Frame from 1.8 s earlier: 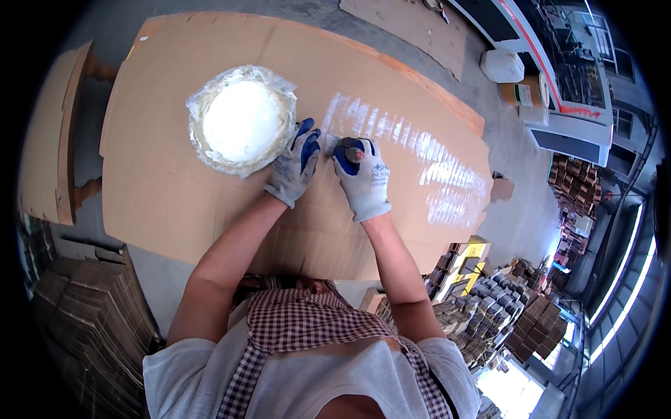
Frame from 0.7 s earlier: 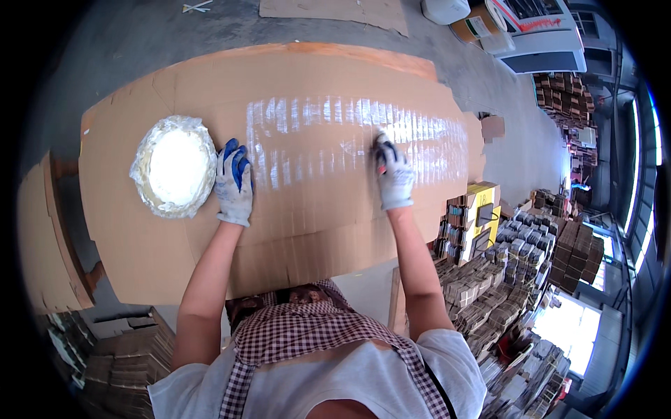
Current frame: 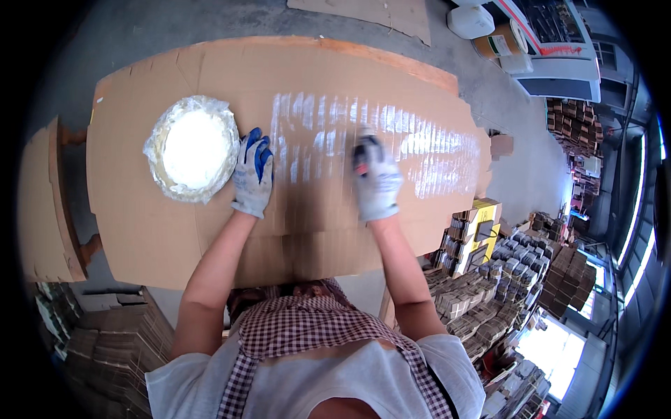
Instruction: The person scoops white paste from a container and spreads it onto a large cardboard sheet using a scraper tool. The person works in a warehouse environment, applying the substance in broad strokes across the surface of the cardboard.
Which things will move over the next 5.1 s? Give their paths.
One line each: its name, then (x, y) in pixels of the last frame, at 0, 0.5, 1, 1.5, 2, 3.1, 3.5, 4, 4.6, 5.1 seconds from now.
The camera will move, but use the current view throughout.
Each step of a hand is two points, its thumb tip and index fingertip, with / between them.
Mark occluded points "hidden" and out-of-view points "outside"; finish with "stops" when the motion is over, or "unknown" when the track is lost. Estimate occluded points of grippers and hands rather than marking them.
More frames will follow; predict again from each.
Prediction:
glue brush with red-tipped handle: (364, 150) (302, 157) (312, 137) (334, 118) (318, 110) (369, 101) (383, 119) (366, 98) (353, 108) (332, 145)
right hand: (356, 153)/(364, 138) (308, 179)/(297, 156) (316, 157)/(310, 131) (331, 133)/(338, 111) (308, 116)/(321, 106) (363, 102)/(380, 98) (374, 118)/(391, 115) (356, 98)/(375, 91) (344, 112)/(360, 104) (324, 155)/(331, 137)

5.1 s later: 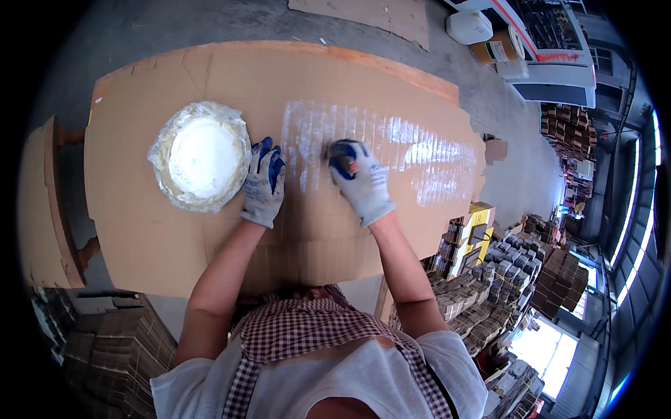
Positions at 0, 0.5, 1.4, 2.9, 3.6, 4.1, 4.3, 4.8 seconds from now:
glue brush with red-tipped handle: (341, 156) (361, 168) (363, 187) (388, 147) (413, 125) (436, 139) (421, 158) (424, 192)
right hand: (333, 166)/(340, 148) (356, 175)/(361, 155) (355, 195)/(364, 177) (391, 154)/(389, 138) (409, 124)/(421, 125) (434, 136)/(444, 136) (415, 157)/(424, 154) (418, 198)/(424, 190)

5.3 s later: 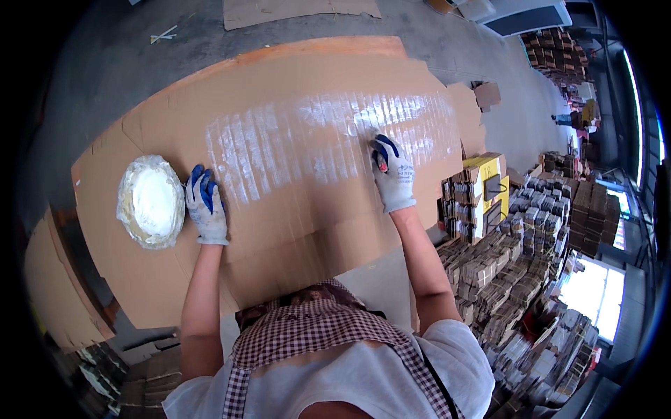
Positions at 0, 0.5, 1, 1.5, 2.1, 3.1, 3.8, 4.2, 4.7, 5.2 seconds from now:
glue brush with red-tipped handle: (377, 154) (387, 155) (382, 154) (402, 126) (376, 117) (406, 150) (411, 187) (426, 203) (404, 195) (450, 182)
left hand: (214, 185)/(208, 172) (294, 225)/(288, 196) (353, 229)/(361, 206) (356, 233)/(365, 208) (357, 233)/(366, 208) (352, 234)/(362, 209) (351, 255)/(363, 233) (323, 282)/(330, 263) (303, 296)/(299, 282) (371, 270)/(374, 253)
right hand: (379, 158)/(378, 143) (376, 158)/(384, 149) (375, 160)/(384, 149) (394, 129)/(407, 119) (371, 121)/(382, 108) (404, 155)/(406, 146) (411, 192)/(414, 181) (428, 209)/(433, 196) (415, 200)/(412, 185) (457, 186)/(456, 173)

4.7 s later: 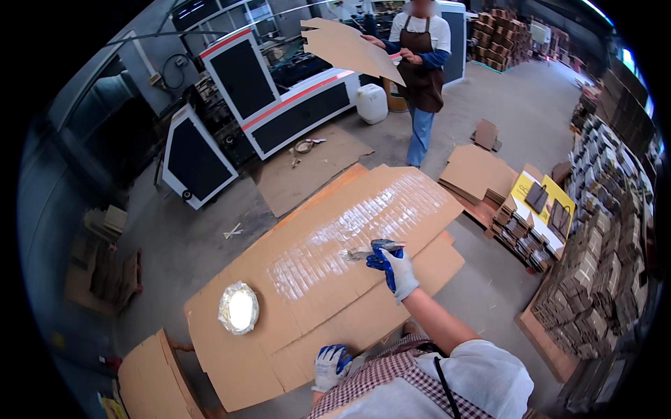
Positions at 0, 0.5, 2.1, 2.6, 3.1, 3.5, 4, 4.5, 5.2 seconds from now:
glue brush with red-tipped handle: (372, 250) (405, 222) (394, 223) (394, 227) (399, 227) (404, 228) (386, 246) (372, 260) (377, 240)
left hand: (352, 361)/(346, 350) (386, 317)/(379, 301) (393, 308)/(384, 299) (391, 313)/(382, 304) (378, 296)/(369, 284) (373, 305)/(364, 292) (369, 299)/(364, 285) (368, 301)/(365, 288) (383, 298)/(381, 282)
right hand: (379, 249)/(377, 242) (412, 221)/(407, 214) (405, 217)/(400, 214) (404, 223)/(399, 220) (409, 223)/(404, 220) (416, 220)/(412, 217) (388, 243)/(388, 240) (373, 261)/(376, 251) (377, 243)/(377, 233)

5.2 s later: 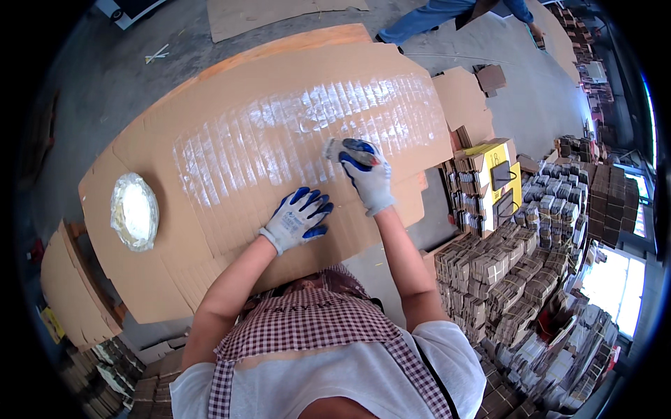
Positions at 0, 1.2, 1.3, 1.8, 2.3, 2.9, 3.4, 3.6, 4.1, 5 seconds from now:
glue brush with red-tipped handle: (351, 154) (366, 114) (324, 129) (339, 119) (348, 113) (307, 120) (337, 95) (360, 94) (311, 89) (361, 80)
right hand: (349, 159)/(355, 144) (354, 118)/(367, 107) (326, 130)/(337, 116) (337, 126)/(341, 109) (343, 130)/(336, 111) (318, 129)/(304, 113) (339, 108)/(332, 91) (350, 102)/(356, 89) (307, 93)/(317, 85) (355, 78)/(371, 73)

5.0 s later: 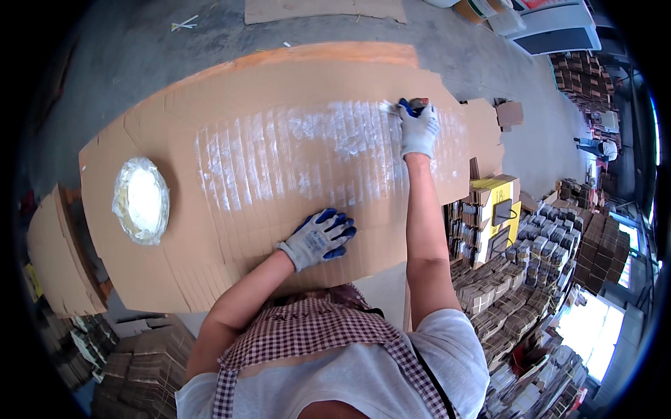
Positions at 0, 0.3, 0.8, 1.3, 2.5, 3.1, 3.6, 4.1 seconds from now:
glue brush with red-tipped handle: (404, 107) (410, 106) (413, 114) (411, 136) (382, 154) (344, 159) (423, 133) (428, 130)
right hand: (398, 104)/(415, 102) (407, 104)/(422, 101) (404, 115)/(416, 109) (402, 142)/(405, 128) (378, 169)/(375, 149) (353, 174)/(346, 157) (421, 142)/(418, 129) (424, 137)/(425, 125)

